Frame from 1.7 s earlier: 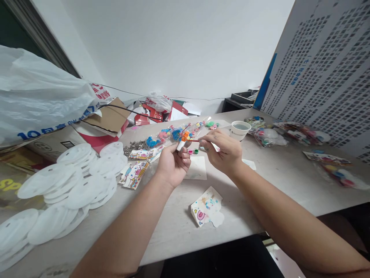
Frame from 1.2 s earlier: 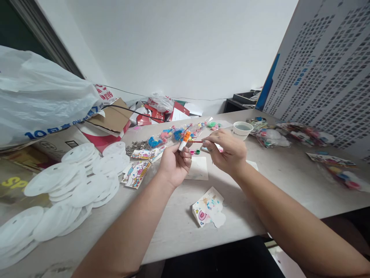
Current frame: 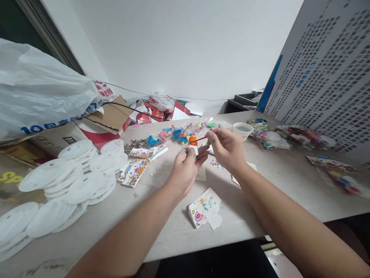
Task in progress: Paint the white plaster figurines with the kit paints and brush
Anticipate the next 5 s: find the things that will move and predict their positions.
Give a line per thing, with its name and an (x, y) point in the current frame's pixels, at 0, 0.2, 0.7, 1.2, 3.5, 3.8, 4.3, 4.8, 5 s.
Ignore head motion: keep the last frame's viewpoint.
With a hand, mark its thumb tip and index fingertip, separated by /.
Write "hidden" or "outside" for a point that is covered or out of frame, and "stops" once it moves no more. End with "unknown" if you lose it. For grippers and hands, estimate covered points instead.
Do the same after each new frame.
orange and white plaster figurine: (193, 144) (193, 144) (191, 143) (189, 141) hidden (176, 142) (175, 142) (190, 140) (190, 138)
thin red paintbrush: (203, 138) (205, 137) (201, 141) (200, 137) (198, 147) (196, 147) (195, 146) (202, 138) (203, 136)
right hand: (207, 133)/(208, 138) (213, 131)/(212, 137) (208, 141)/(204, 143) (209, 143)/(203, 141) (193, 146)/(194, 151) (192, 147)/(193, 154) (198, 138)/(202, 147) (213, 133)/(207, 137) (217, 132)/(211, 136)

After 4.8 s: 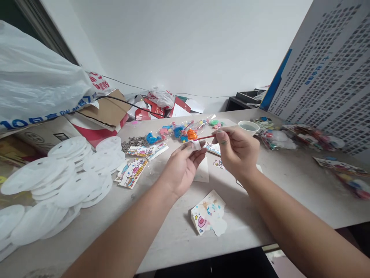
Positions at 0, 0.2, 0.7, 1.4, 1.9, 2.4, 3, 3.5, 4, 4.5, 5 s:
orange and white plaster figurine: (194, 138) (194, 137) (194, 135) (197, 133) (195, 131) stops
thin red paintbrush: (208, 137) (209, 135) (209, 134) (209, 134) (211, 138) (215, 137) (212, 134) (211, 142) (221, 135) (216, 132) (211, 138)
right hand: (220, 132)/(213, 136) (226, 131)/(218, 134) (222, 131)/(216, 133) (221, 133)/(215, 133) (224, 137)/(218, 139) (227, 136)/(221, 139) (224, 138)/(219, 140) (220, 144)/(215, 144) (229, 142)/(224, 140) (226, 144)/(222, 141) (222, 146)/(216, 145)

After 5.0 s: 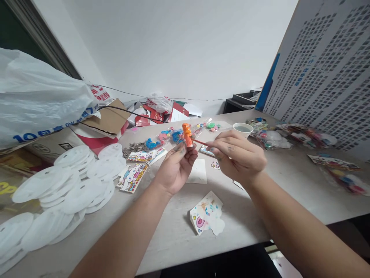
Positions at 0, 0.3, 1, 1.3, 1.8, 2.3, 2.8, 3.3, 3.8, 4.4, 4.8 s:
orange and white plaster figurine: (187, 135) (185, 135) (184, 135) (184, 135) (185, 135) (187, 135) (186, 136) (180, 136) (171, 137) stops
thin red paintbrush: (202, 143) (203, 143) (201, 146) (201, 147) (200, 149) (202, 143) (196, 150) (198, 146) (193, 147) stops
left hand: (186, 144)/(189, 141) (182, 142)/(186, 141) (181, 143)/(185, 141) (181, 144)/(185, 141) (182, 142)/(185, 141) (188, 142)/(186, 141) (188, 142)/(187, 143) (184, 141)/(182, 141) (174, 139)/(174, 138) (171, 139)/(176, 141) (174, 140)/(176, 146)
right hand: (212, 150)/(207, 148) (212, 150)/(206, 148) (208, 156)/(202, 153) (206, 158)/(201, 155) (205, 158)/(200, 155) (209, 152)/(203, 150) (205, 156)/(199, 154) (206, 152)/(202, 153) (191, 146)/(195, 154) stops

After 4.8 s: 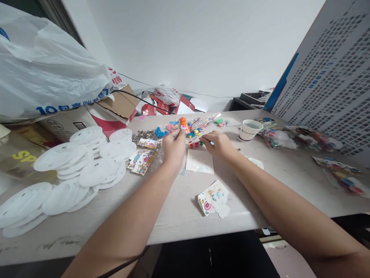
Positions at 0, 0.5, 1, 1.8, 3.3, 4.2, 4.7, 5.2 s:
orange and white plaster figurine: (184, 126) (187, 127) (198, 129) (202, 124) (199, 124) (198, 124) stops
thin red paintbrush: (204, 140) (205, 140) (212, 130) (215, 131) (211, 134) (211, 134) (211, 134) (208, 137)
left hand: (187, 128)/(189, 134) (191, 127)/(191, 135) (202, 133)/(200, 133) (204, 129)/(202, 134) (204, 130)/(199, 132) (202, 130)/(200, 131) (200, 130)/(199, 132) (201, 130)/(197, 133)
right hand: (202, 138)/(204, 146) (202, 139)/(203, 146) (220, 133)/(213, 133) (223, 136)/(217, 135) (217, 140)/(213, 138) (218, 140)/(215, 141) (217, 140)/(215, 141) (214, 143)/(210, 141)

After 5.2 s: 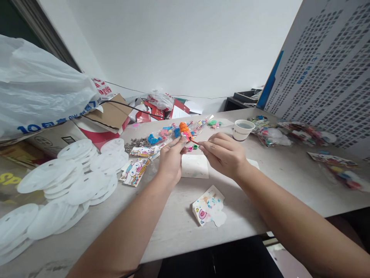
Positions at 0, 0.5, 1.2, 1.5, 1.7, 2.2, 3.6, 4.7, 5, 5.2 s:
orange and white plaster figurine: (185, 132) (184, 133) (183, 131) (184, 132) (181, 131) (181, 134) (206, 138) (199, 136) stops
thin red paintbrush: (197, 144) (193, 144) (194, 143) (195, 143) (199, 144) (199, 144) (234, 122) (214, 140) (216, 140) (223, 130)
left hand: (190, 137)/(187, 139) (188, 136)/(185, 138) (187, 136)/(185, 135) (188, 136)/(186, 135) (184, 135)/(182, 135) (184, 137)/(183, 140) (205, 142)/(205, 148) (199, 139)/(201, 141) stops
right hand: (203, 149)/(199, 148) (199, 152)/(192, 150) (202, 150)/(195, 149) (204, 148)/(199, 149) (206, 140)/(206, 145) (195, 143)/(199, 151) (258, 116)/(242, 119) (229, 136)/(221, 143) (234, 135)/(224, 142) (246, 128)/(232, 129)

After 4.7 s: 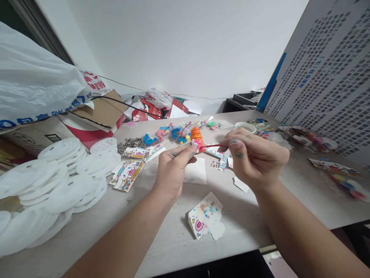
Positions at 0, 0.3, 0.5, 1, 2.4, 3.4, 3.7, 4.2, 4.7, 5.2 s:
orange and white plaster figurine: (198, 140) (195, 139) (196, 139) (205, 145) (215, 147) (200, 140) (202, 141) stops
thin red paintbrush: (214, 145) (217, 146) (225, 135) (237, 119) (251, 104) (252, 130) (224, 141) (219, 142) (223, 144) (219, 141)
left hand: (197, 143)/(199, 145) (196, 143)/(196, 146) (196, 143)/(196, 147) (201, 147)/(202, 153) (204, 157)/(213, 145) (202, 151)/(197, 147) (205, 153)/(198, 141) (207, 153)/(198, 140) stops
right hand: (232, 142)/(222, 150) (238, 141)/(226, 148) (251, 133)/(236, 134) (215, 163)/(228, 115) (224, 163)/(254, 104) (291, 124)/(261, 125) (253, 137)/(235, 135) (242, 143)/(227, 143) stops

